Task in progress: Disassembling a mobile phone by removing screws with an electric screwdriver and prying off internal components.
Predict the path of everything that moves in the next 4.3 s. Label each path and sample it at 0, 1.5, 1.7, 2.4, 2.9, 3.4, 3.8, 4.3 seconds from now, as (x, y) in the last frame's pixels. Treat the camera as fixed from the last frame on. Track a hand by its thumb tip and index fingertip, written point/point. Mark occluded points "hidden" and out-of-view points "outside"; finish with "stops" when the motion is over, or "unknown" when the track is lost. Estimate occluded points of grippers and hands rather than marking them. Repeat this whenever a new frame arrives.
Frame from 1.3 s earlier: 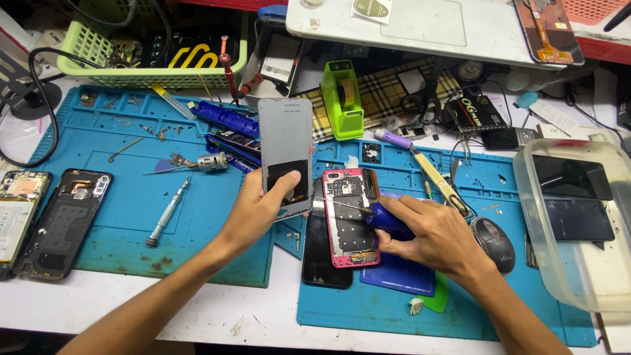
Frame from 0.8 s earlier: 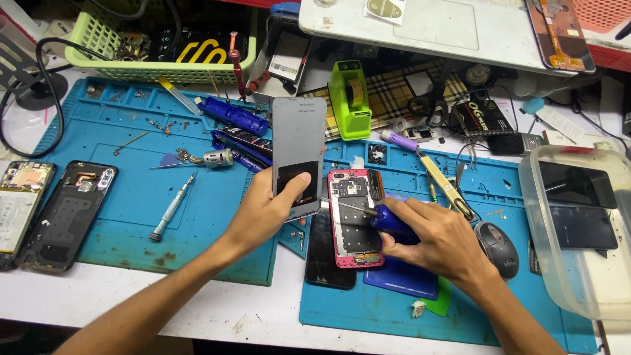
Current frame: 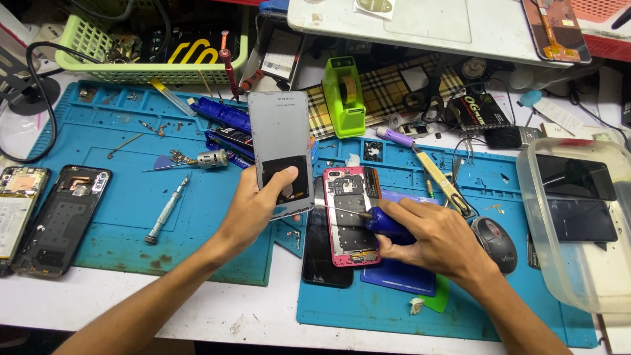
gray phone display panel: (281, 152) (266, 150) stops
blue electric screwdriver: (386, 223) (396, 211) (395, 212) (387, 222) (399, 207) (397, 210) (391, 216) (391, 217)
left hand: (298, 167)/(321, 165) (298, 160)/(298, 139) (296, 160)/(297, 137) (298, 163)/(296, 134) (297, 163)/(295, 134) (297, 163)/(296, 139) stops
right hand: (377, 235)/(375, 208) (382, 220)/(387, 196) (382, 222)/(385, 197) (375, 233)/(376, 206) (387, 216)/(393, 191) (385, 221)/(391, 197) (376, 227)/(380, 201) (379, 230)/(382, 202)

